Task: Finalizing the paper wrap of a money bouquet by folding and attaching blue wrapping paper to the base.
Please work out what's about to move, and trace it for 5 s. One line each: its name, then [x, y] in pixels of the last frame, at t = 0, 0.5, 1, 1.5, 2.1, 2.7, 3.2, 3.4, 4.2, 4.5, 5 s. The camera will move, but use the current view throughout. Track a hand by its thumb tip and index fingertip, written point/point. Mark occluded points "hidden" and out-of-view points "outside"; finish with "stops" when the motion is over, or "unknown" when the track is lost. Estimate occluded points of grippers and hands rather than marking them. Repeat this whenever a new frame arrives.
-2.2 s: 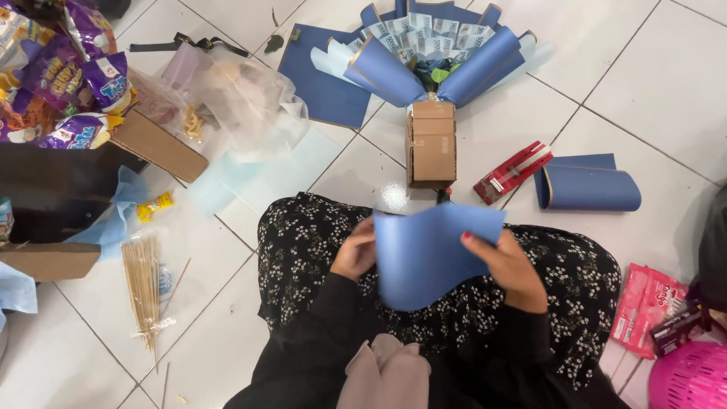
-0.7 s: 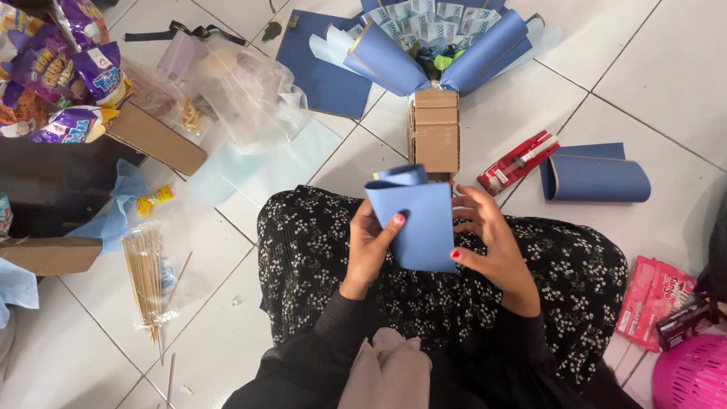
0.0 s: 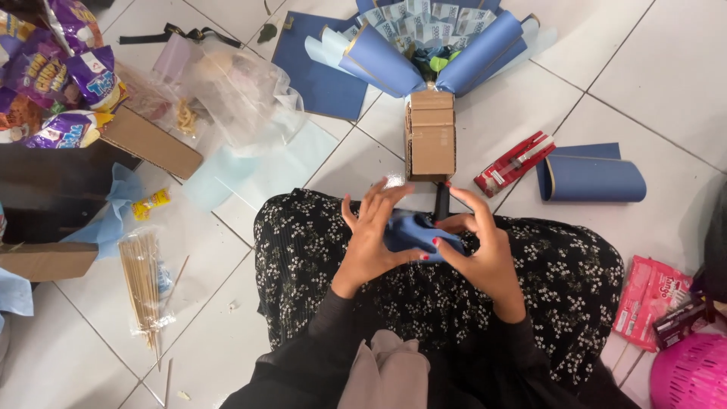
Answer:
blue wrapping paper sheet with gold edge: [420, 237] [404, 216] [411, 198] [435, 236] [425, 221] [419, 239] [442, 261] [448, 254] [421, 208] [414, 219] [414, 222]
left hand: [431, 256]/[412, 190] [383, 202]/[385, 199] [349, 198]/[311, 177] [416, 224]/[419, 226] [367, 221]/[365, 224] [366, 219]/[376, 218] [430, 253]/[435, 250] [431, 253]/[434, 250] [407, 222]/[388, 212] [407, 221]/[398, 197] [406, 217]/[401, 201]
right hand: [436, 244]/[452, 187] [424, 244]/[443, 187] [476, 216]/[496, 191] [441, 243]/[445, 217] [471, 233]/[471, 212] [468, 246]/[473, 214] [447, 228]/[447, 209] [456, 222]/[464, 198] [431, 220]/[465, 172] [435, 221]/[447, 182] [426, 222]/[439, 187]

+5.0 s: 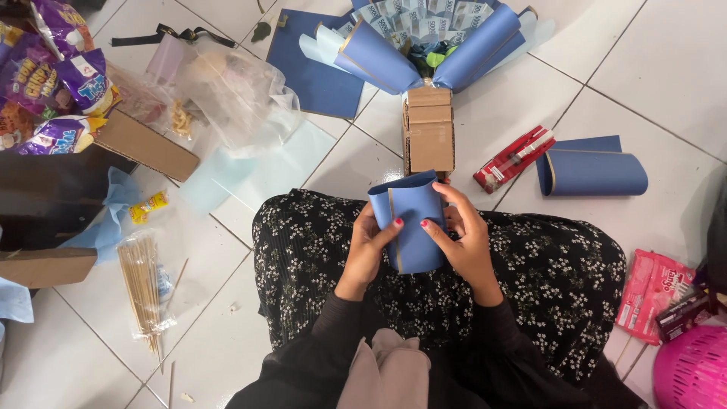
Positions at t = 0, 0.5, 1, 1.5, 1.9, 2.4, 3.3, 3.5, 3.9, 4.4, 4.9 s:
blue wrapping paper sheet with gold edge: [410, 223] [405, 202] [416, 180] [436, 210] [431, 247] [431, 229] [426, 222] [409, 208] [418, 221] [412, 229] [414, 228]
left hand: [402, 218]/[397, 201] [365, 181]/[375, 188] [364, 185]/[370, 181] [388, 214]/[351, 171] [427, 259]/[428, 204] [404, 220]/[397, 206] [408, 227]/[404, 214] [393, 213]/[381, 202] [411, 233]/[403, 212] [402, 219]/[388, 212] [413, 224]/[398, 201]
right hand: [422, 223]/[434, 187] [449, 204]/[439, 180] [462, 212]/[447, 184] [463, 214]/[441, 209] [448, 232]/[434, 208] [435, 229]/[451, 181] [451, 210]/[480, 181] [434, 219]/[489, 187] [413, 235]/[438, 190] [412, 236]/[428, 197] [414, 235]/[435, 190]

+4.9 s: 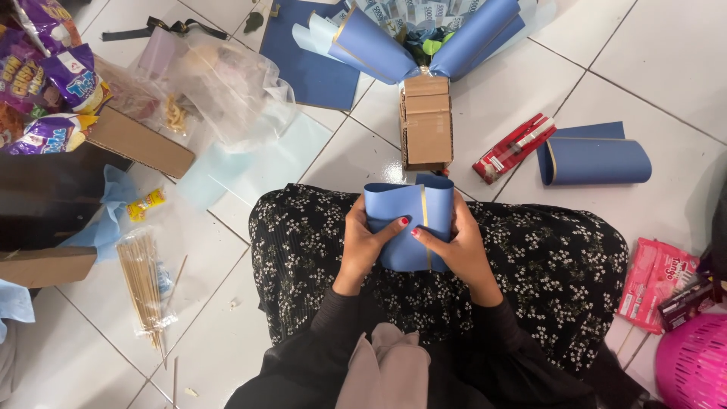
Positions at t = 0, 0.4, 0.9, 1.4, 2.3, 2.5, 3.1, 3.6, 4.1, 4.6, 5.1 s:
blue wrapping paper sheet with gold edge: [411, 222] [415, 227] [417, 232] [432, 220] [430, 217] [428, 218] [424, 220] [397, 192] [387, 176] [398, 173] [422, 199]
left hand: [410, 217]/[394, 194] [403, 214]/[393, 190] [385, 207]/[378, 178] [422, 248]/[382, 195] [422, 248]/[414, 220] [421, 244]/[415, 228] [431, 236]/[419, 230] [407, 195]/[393, 198] [394, 177]/[384, 182] [407, 183]/[397, 185] [433, 220]/[419, 216]
right hand: [411, 229]/[432, 182] [406, 237]/[425, 188] [411, 240]/[430, 180] [422, 225]/[451, 168] [419, 229]/[445, 175] [424, 228]/[455, 168] [422, 229]/[457, 166] [499, 162]/[504, 165] [485, 171]/[483, 173] [466, 171]/[475, 163] [424, 215]/[498, 150]

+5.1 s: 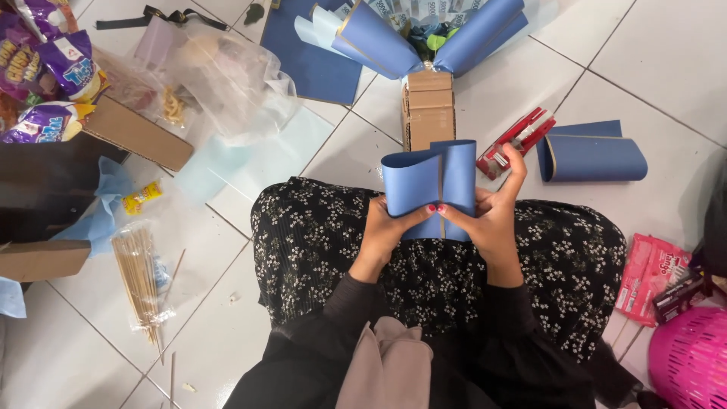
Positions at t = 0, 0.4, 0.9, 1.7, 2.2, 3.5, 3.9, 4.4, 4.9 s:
blue wrapping paper sheet with gold edge: [431, 189] [428, 187] [422, 177] [421, 178] [423, 180] [417, 179] [416, 185] [403, 177] [410, 183]
left hand: [441, 210]/[426, 206] [430, 219]/[419, 208] [426, 212]/[415, 199] [426, 213]/[417, 201] [432, 215]/[420, 206] [425, 223]/[414, 198] [418, 214]/[392, 185] [400, 209]/[378, 184] [417, 215]/[393, 188]
right hand: [433, 204]/[508, 139] [479, 189]/[507, 154] [450, 228]/[440, 180] [444, 214]/[448, 207] [438, 221]/[443, 202] [449, 228]/[484, 175] [434, 215]/[455, 230] [455, 224]/[497, 210] [434, 217]/[488, 184]

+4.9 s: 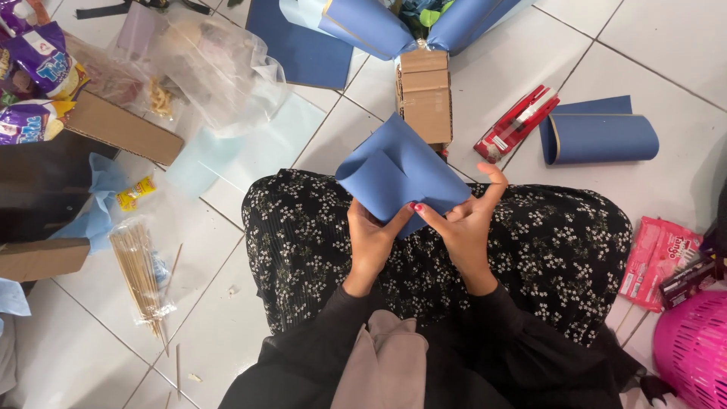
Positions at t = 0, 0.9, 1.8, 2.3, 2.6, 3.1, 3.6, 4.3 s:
blue wrapping paper sheet with gold edge: [400, 175] [358, 153] [370, 151] [374, 160] [376, 162] [383, 167] [381, 165] [417, 171]
left hand: [409, 208]/[384, 180] [378, 180]/[350, 159] [391, 178]/[364, 159] [398, 184]/[370, 167] [401, 185]/[371, 167] [407, 188]/[371, 169] [408, 191]/[370, 170] [416, 200]/[394, 158]
right hand: [426, 209]/[482, 174] [500, 134]/[503, 137] [453, 163]/[455, 152] [432, 185]/[469, 185] [429, 181]/[466, 187] [432, 174]/[470, 182] [430, 174]/[463, 172] [434, 210]/[476, 140]

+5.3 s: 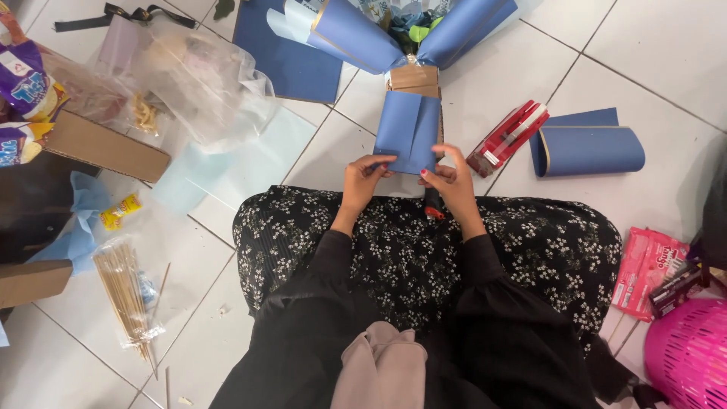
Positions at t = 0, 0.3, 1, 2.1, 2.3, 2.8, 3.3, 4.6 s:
blue wrapping paper sheet with gold edge: [408, 133] [407, 132] [406, 128] [410, 133] [420, 130] [417, 133] [414, 136] [399, 145]
left hand: [385, 166]/[395, 157] [388, 165]/[395, 155] [386, 159]/[385, 150] [388, 159]/[374, 149] [397, 162]/[382, 140] [410, 169]/[407, 157] [404, 165]/[402, 161] [389, 174]/[366, 145]
right hand: [420, 169]/[435, 145] [420, 170]/[421, 157] [422, 160]/[426, 153] [421, 161]/[433, 147] [412, 166]/[417, 152] [410, 174]/[416, 158] [409, 168]/[411, 162] [419, 180]/[440, 144]

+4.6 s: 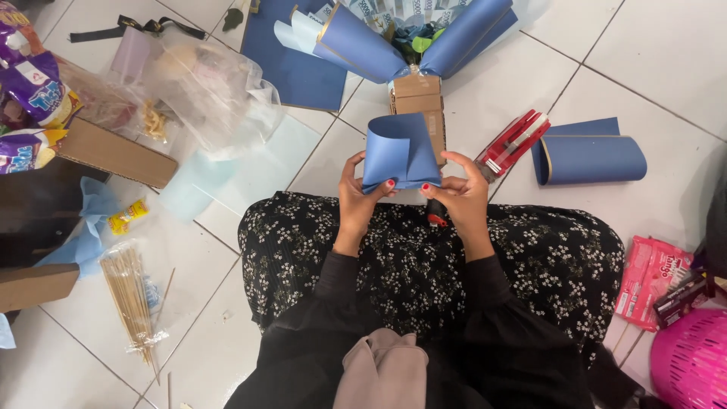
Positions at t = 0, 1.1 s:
right hand: [421, 187]/[442, 151] [440, 186]/[452, 149]

